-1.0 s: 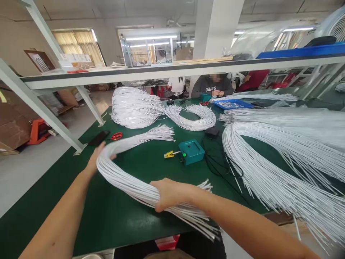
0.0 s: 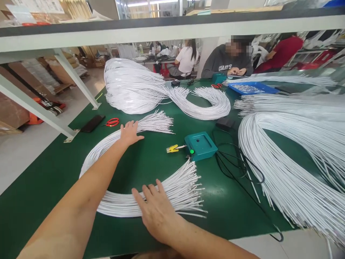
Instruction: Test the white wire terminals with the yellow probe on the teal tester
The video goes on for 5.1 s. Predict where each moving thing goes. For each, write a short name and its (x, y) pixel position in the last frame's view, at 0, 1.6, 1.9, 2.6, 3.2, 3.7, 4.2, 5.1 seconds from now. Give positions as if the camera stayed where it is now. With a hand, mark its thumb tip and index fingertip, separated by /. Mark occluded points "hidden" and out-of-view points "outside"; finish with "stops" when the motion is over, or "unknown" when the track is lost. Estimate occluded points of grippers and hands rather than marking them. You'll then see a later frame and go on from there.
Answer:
bundle of white wires: (93, 173) (84, 183) (76, 181) (102, 157) (110, 149) (107, 150) (105, 151) (85, 170)
left hand: (143, 135)/(137, 121) (115, 219)/(119, 208) (99, 216)/(104, 200) (159, 131)/(161, 132) (153, 136)/(158, 130) (156, 128)/(156, 127) (160, 132)/(159, 134) (165, 147)/(167, 136)
right hand: (141, 213)/(134, 190) (147, 218)/(140, 194) (133, 206)/(123, 190) (132, 206)/(129, 186) (135, 198)/(132, 186) (134, 199)/(131, 186) (133, 203)/(130, 186) (143, 187)/(145, 187)

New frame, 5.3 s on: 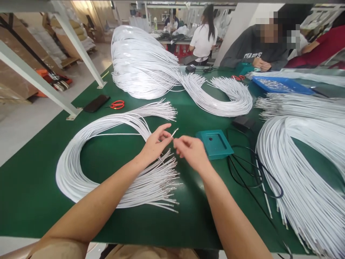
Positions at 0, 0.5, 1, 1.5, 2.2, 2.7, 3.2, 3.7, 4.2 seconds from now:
left hand: (171, 138)/(172, 125) (170, 140)/(171, 128) (171, 139)/(173, 131) (170, 139)/(172, 130) (171, 139)/(175, 129) (171, 141)/(174, 134) (172, 146)/(173, 140) stops
right hand: (174, 141)/(177, 151) (177, 131)/(176, 132) (176, 136)/(176, 138) (178, 134)/(174, 134) (175, 137)/(173, 136) (185, 142)/(183, 141) (185, 145)/(183, 142) (178, 142)/(171, 140) (174, 142)/(173, 141)

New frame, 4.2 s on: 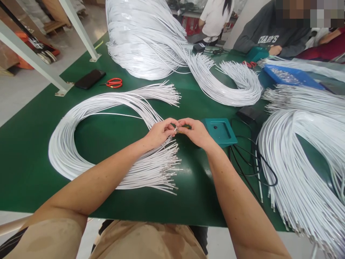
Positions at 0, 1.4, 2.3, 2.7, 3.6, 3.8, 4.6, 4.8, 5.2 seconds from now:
bundle of white wires: (61, 144) (60, 143) (61, 144) (61, 144) (67, 139) (67, 139) (71, 136) (71, 129) (69, 129)
yellow clip probe: (182, 129) (181, 130) (183, 130) (183, 131) hidden hidden (195, 133) stops
left hand: (174, 132)/(178, 127) (174, 134)/(175, 129) (173, 135)/(174, 130) (170, 129)/(171, 121) (176, 128)/(175, 116) (176, 128)/(175, 116) (143, 127)/(141, 129) (147, 118)/(151, 116) (148, 103)/(150, 101)
right hand: (178, 128)/(177, 127) (191, 129)/(188, 130) (199, 124)/(201, 115) (193, 124)/(188, 124) (176, 123)/(176, 124) (177, 124)/(177, 124) (226, 118)/(214, 118) (230, 118)/(215, 119) (224, 119)/(210, 121)

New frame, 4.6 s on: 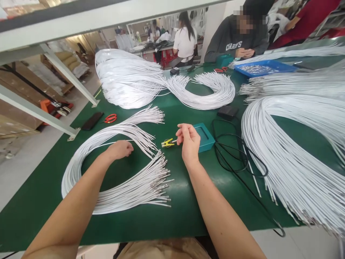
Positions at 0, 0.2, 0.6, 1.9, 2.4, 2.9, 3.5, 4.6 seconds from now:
bundle of white wires: (74, 169) (75, 164) (75, 165) (65, 184) (85, 166) (88, 162) (84, 161) (81, 162)
teal tester box: (203, 137) (203, 137) (203, 137) (195, 139) (200, 166) (194, 162) (198, 161) (198, 161)
yellow clip probe: (168, 143) (168, 143) (168, 143) (168, 138) (169, 166) (166, 166) stops
left hand: (133, 148)/(133, 151) (137, 140)/(141, 137) (137, 128)/(139, 125) (121, 210)/(121, 185) (158, 164)/(151, 154) (132, 179)/(133, 154) (115, 172)/(107, 160) (112, 173)/(105, 161)
right hand: (185, 125)/(179, 127) (187, 124)/(180, 127) (184, 126)/(177, 130) (195, 151)/(182, 128) (206, 182)/(185, 153) (199, 175)/(179, 153) (146, 194)/(155, 196) (149, 189)/(156, 189)

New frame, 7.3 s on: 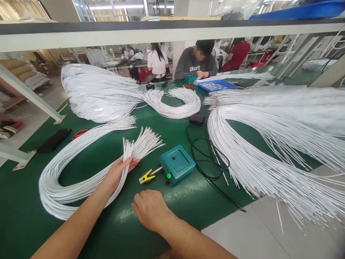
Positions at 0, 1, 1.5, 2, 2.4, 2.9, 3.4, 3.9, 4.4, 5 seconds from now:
bundle of white wires: (51, 186) (35, 186) (33, 188) (39, 185) (40, 183) (40, 183) (41, 182) (41, 182) (40, 182) (40, 185)
teal tester box: (177, 164) (166, 154) (163, 150) stops
yellow clip probe: (147, 177) (146, 160) (141, 160) (135, 161) hidden hidden hidden hidden hidden hidden
single white wire: hidden hidden (122, 189) (127, 194) (126, 195) (126, 195) (126, 197) (126, 196) (126, 199) (128, 199)
left hand: (132, 157)/(134, 157) (132, 158)/(131, 162) (130, 164)/(129, 164) (132, 166)/(131, 166) (133, 166)/(131, 168) (130, 165)/(129, 164) (132, 167)/(132, 167) (131, 165)/(129, 165) (131, 165)/(134, 155) (132, 167)/(134, 160)
right hand: (133, 205)/(138, 205) (172, 163)/(156, 147) (125, 156)/(130, 157) (134, 152)/(134, 151) (126, 160)/(132, 162) (130, 157)/(131, 160) (131, 154)/(132, 163) (131, 155)/(130, 159) (131, 161)/(132, 162) (133, 161)/(134, 166)

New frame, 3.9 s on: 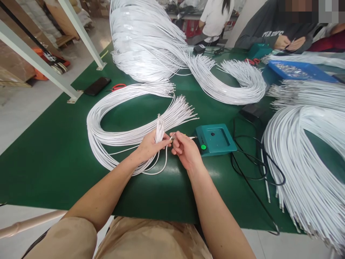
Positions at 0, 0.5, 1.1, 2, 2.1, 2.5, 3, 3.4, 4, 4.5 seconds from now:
single white wire: (162, 170) (161, 172) (162, 172) (163, 172) (163, 172) (164, 171) (152, 177) (144, 184) (161, 185) (161, 185)
left hand: (171, 141)/(168, 139) (172, 142)/(175, 131) (171, 143)/(173, 137) (171, 146)/(172, 136) (171, 146)/(172, 136) (172, 145)/(172, 137) (170, 145)/(170, 139) (169, 148)/(171, 141) (170, 152)/(165, 144) (172, 149)/(166, 145)
right hand: (177, 131)/(172, 135) (172, 137)/(172, 138) (173, 137)/(172, 142) (187, 136)/(184, 138) (187, 137)/(184, 138) (200, 130)/(202, 121) (158, 166)/(158, 169) (153, 182)/(157, 188) (173, 138)/(172, 142) (170, 140)/(171, 142)

